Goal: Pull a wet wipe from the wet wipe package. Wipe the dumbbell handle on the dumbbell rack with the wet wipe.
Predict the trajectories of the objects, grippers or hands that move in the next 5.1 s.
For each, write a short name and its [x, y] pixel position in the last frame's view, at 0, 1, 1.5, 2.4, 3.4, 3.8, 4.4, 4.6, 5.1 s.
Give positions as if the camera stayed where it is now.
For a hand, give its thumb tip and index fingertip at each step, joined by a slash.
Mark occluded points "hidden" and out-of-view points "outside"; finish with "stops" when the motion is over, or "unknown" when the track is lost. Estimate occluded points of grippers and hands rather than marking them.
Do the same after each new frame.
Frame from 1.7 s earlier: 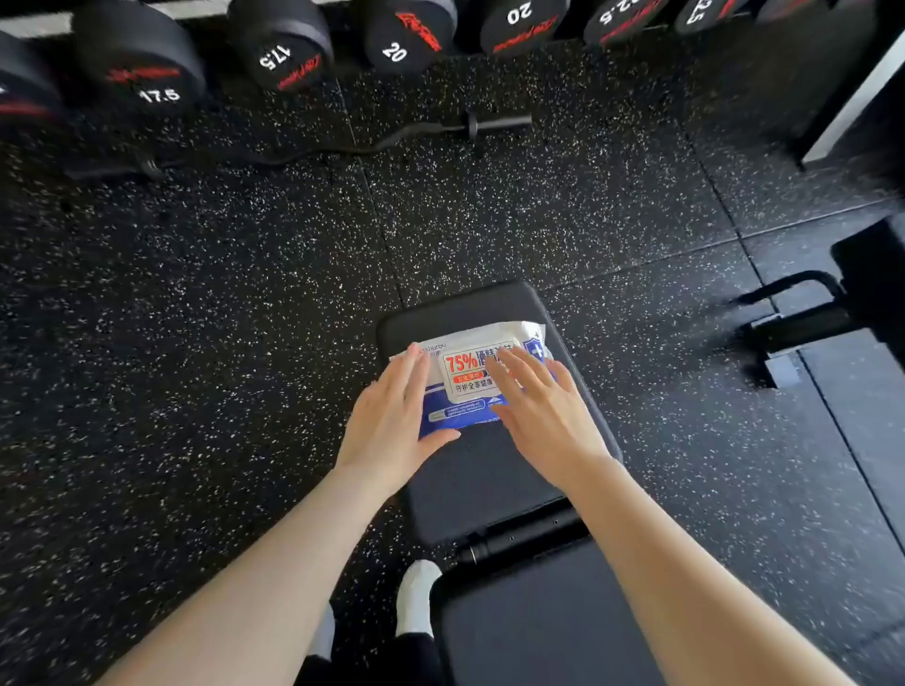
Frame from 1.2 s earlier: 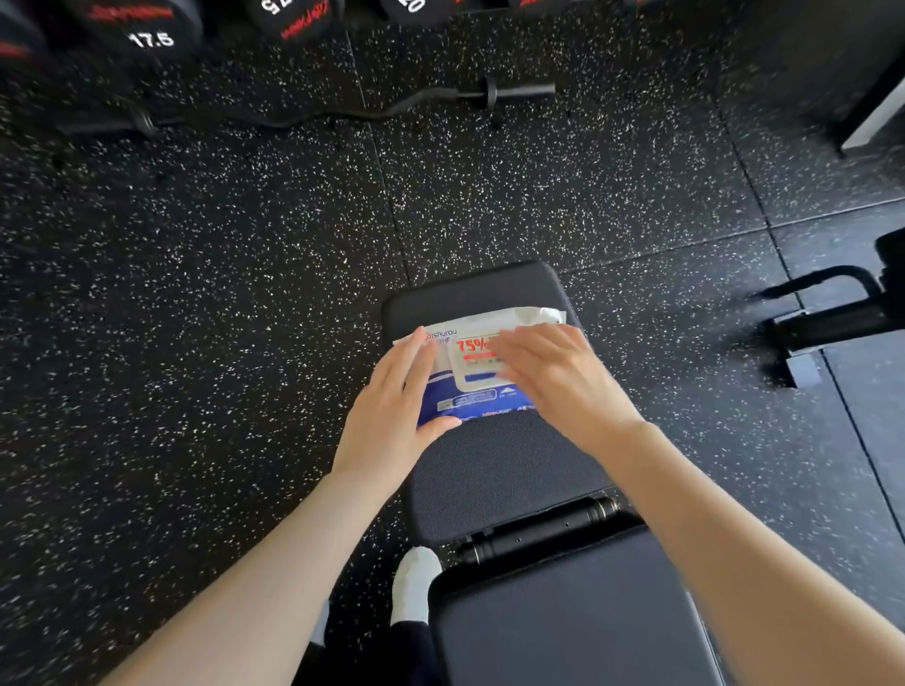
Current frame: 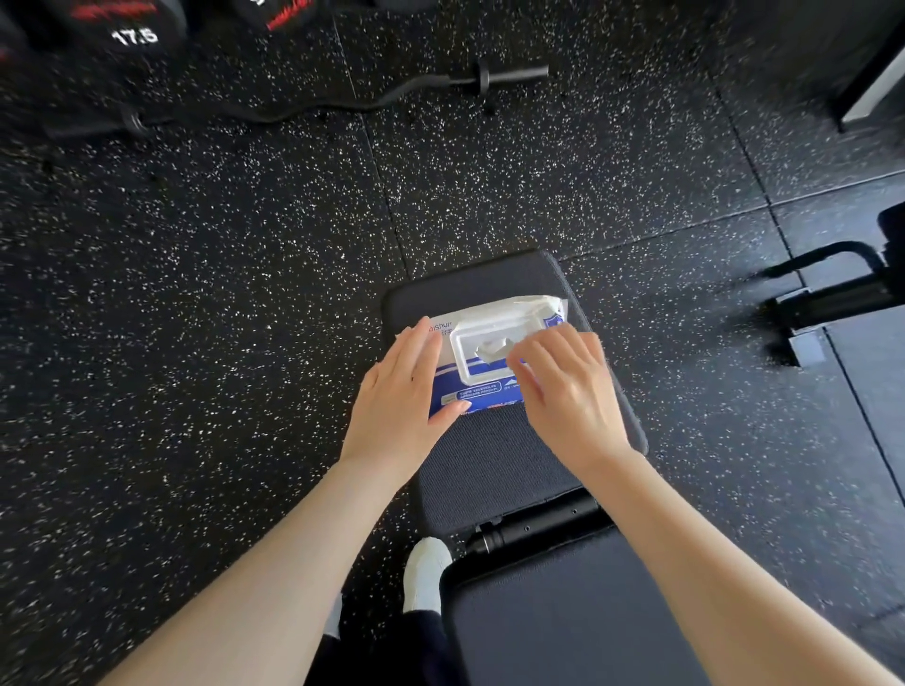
blue and white wet wipe package with flip lid: [481, 354] [484, 358] [495, 354] [470, 368] hidden hidden hidden hidden hidden
white wet wipe: [496, 349] [517, 336] [614, 400] [540, 363] hidden hidden hidden hidden hidden
left hand: [463, 397]/[438, 327] [464, 401]/[439, 332] [508, 399]/[487, 335] [468, 273]/[511, 328] unknown
right hand: [531, 353]/[519, 360] [559, 319]/[555, 321] [649, 344]/[656, 352] [625, 266]/[625, 286] unknown

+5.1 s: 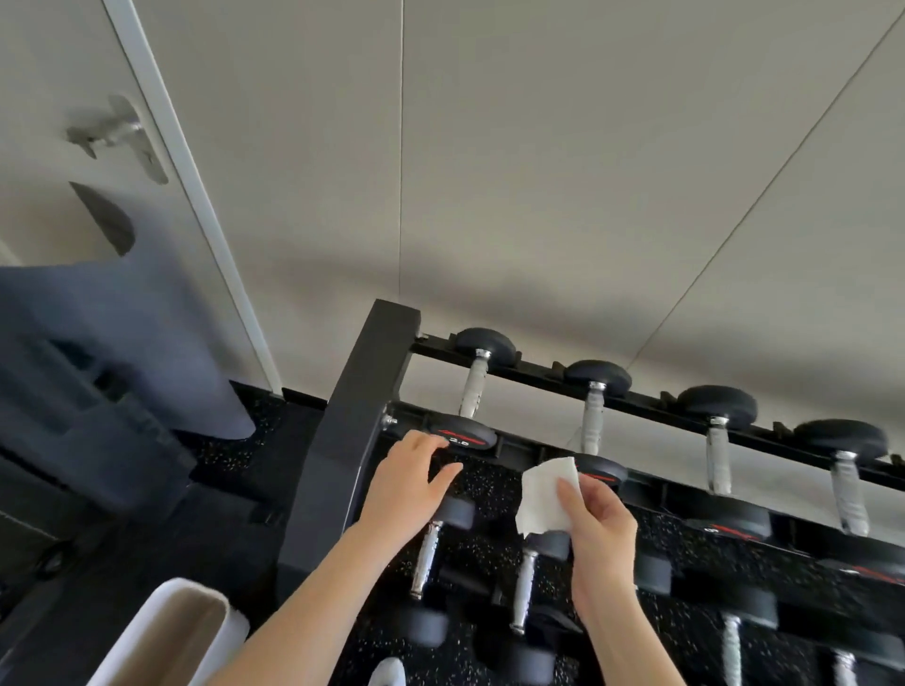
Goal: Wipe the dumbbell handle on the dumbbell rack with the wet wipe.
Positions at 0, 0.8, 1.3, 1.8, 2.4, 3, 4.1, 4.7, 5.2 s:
white wet wipe: [544, 496] [486, 362] [485, 367] [473, 394] [461, 412] [481, 413] [474, 394] [479, 411] [462, 408]
left hand: [458, 457]/[447, 435] [452, 427]/[446, 418] [452, 420]/[446, 416] [452, 420]/[446, 417] [460, 420]/[447, 417] [459, 419]/[448, 417] [461, 422]/[449, 418] [461, 420]/[448, 417] [458, 420]/[446, 411]
right hand: [562, 483]/[557, 478] [487, 353]/[488, 348] [482, 356]/[485, 351] [466, 388]/[470, 383] [461, 413]/[454, 412] [479, 409]/[477, 405] [485, 384]/[479, 382] [475, 413]/[474, 411] [454, 409]/[448, 406]

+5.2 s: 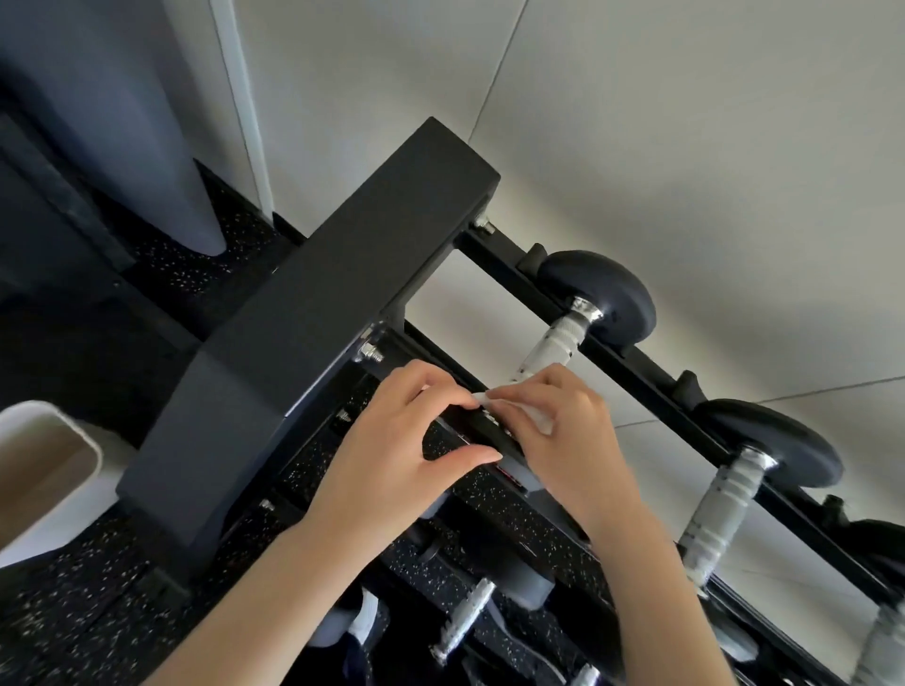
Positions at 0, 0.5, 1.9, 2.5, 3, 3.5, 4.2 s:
white wet wipe: [509, 409] [509, 397] [610, 461] [793, 504] [766, 473] [695, 560] [729, 597]
left hand: [497, 449]/[479, 409] [490, 445]/[469, 393] [551, 462]/[521, 397] [760, 647]/[707, 570] [748, 649]/[701, 575] [741, 648]/[683, 575] [739, 645]/[686, 575]
right hand: [493, 401]/[483, 391] [476, 386]/[484, 395] [614, 418]/[612, 404] [793, 493]/[796, 476] [768, 468]/[769, 465] [690, 553]/[698, 557] [716, 583]/[723, 586]

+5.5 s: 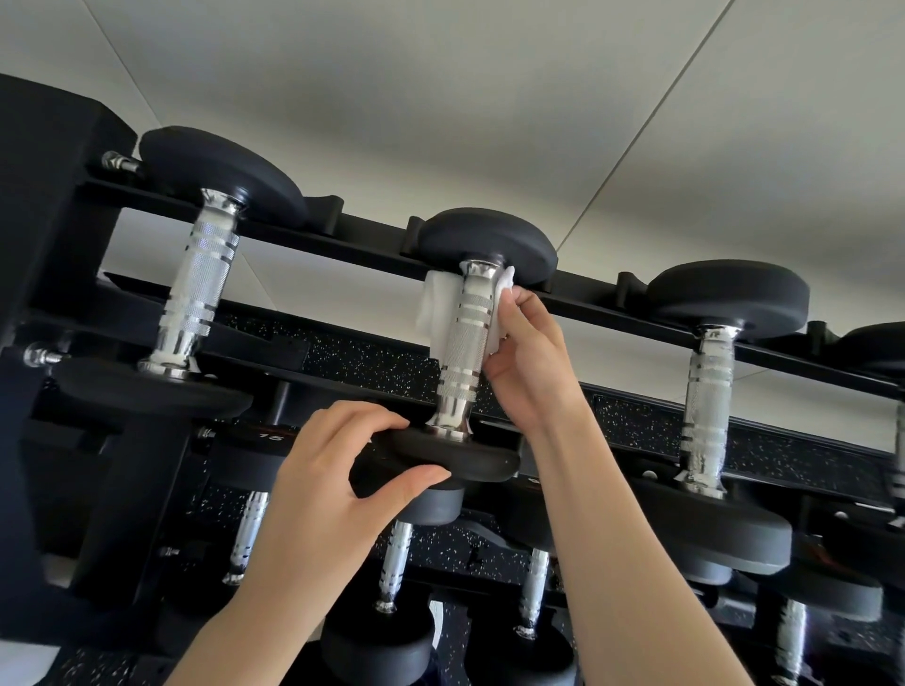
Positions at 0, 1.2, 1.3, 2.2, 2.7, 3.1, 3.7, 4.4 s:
white wet wipe: [464, 310] [473, 412] [469, 415] [428, 404] [446, 322] [464, 271] [472, 402] [803, 409]
left hand: [436, 470]/[418, 429] [437, 468]/[414, 423] [433, 468]/[415, 423] [418, 466]/[392, 421] [412, 462]/[392, 421] [412, 462]/[396, 422] [435, 481]/[412, 419] [776, 562]/[705, 494]
right hand: [496, 293]/[495, 301] [469, 410]/[474, 423] [466, 421]/[468, 424] [420, 398]/[419, 409] [428, 316]/[439, 319] [452, 266]/[459, 271] [462, 377]/[458, 374] [800, 382]/[803, 379]

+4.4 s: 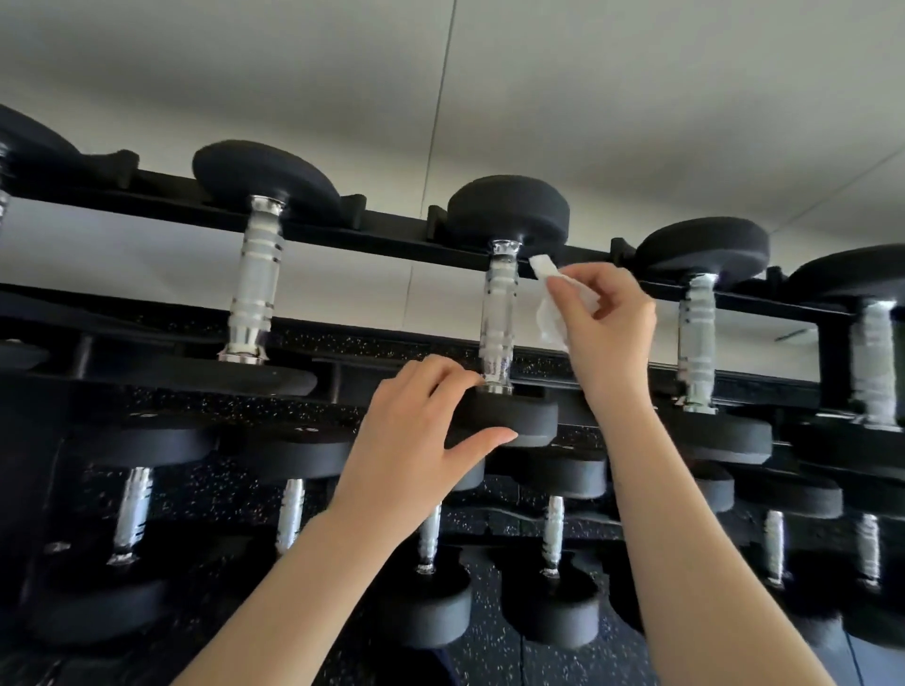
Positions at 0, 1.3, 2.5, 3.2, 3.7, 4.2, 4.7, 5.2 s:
white wet wipe: [557, 301] [497, 380] [520, 269] [488, 302] [517, 357] [486, 364] [465, 373] [476, 338]
left hand: [511, 426]/[479, 387] [514, 432]/[462, 390] [512, 434]/[466, 392] [511, 434]/[465, 394] [511, 433]/[463, 392] [511, 434]/[462, 390] [494, 433]/[451, 391] [491, 428]/[448, 388]
right hand: [551, 277]/[554, 275] [493, 378]/[493, 371] [520, 255]/[524, 262] [520, 283]/[511, 288] [518, 340]/[509, 348] [492, 365]/[486, 354] [463, 370]/[463, 371] [465, 323]/[469, 323]

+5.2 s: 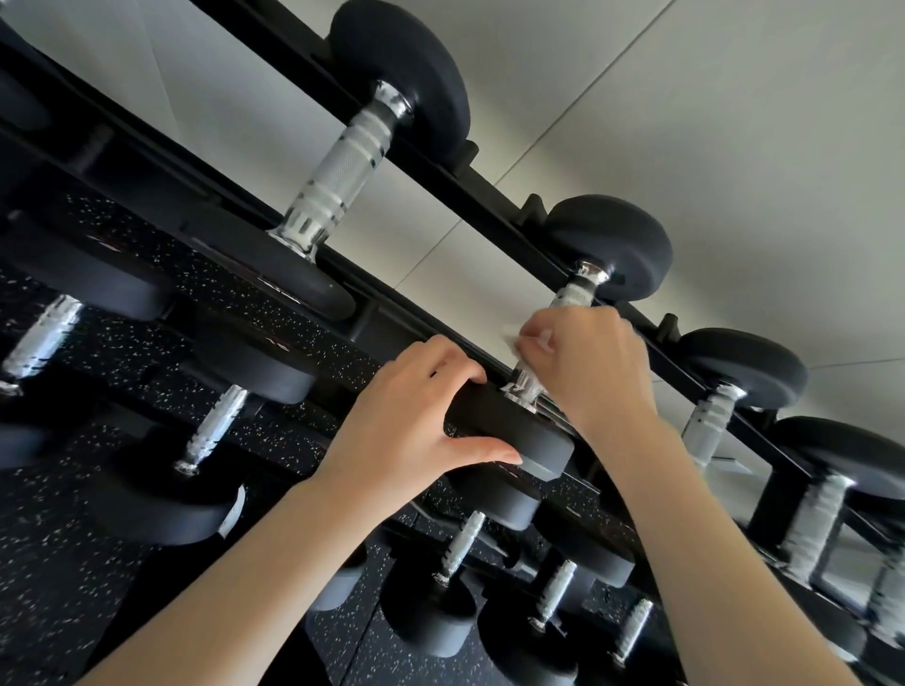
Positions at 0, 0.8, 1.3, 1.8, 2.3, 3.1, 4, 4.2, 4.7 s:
white wet wipe: [523, 347] [577, 297] [647, 437] [786, 516] [733, 393] [686, 496] [727, 433] [732, 417] [698, 407]
left hand: [522, 447]/[481, 383] [524, 450]/[484, 387] [556, 458]/[528, 392] [713, 545]/[687, 493] [703, 558]/[687, 500] [709, 559]/[680, 505] [712, 562]/[682, 506] [713, 562]/[684, 509] [711, 561]/[694, 511]
right hand: [522, 327]/[522, 328] [585, 295]/[585, 296] [655, 412]/[663, 415] [803, 501]/[808, 503] [738, 398]/[738, 392] [684, 495]/[691, 495] [731, 419]/[739, 423] [736, 407]/[742, 411] [720, 404]/[727, 413]

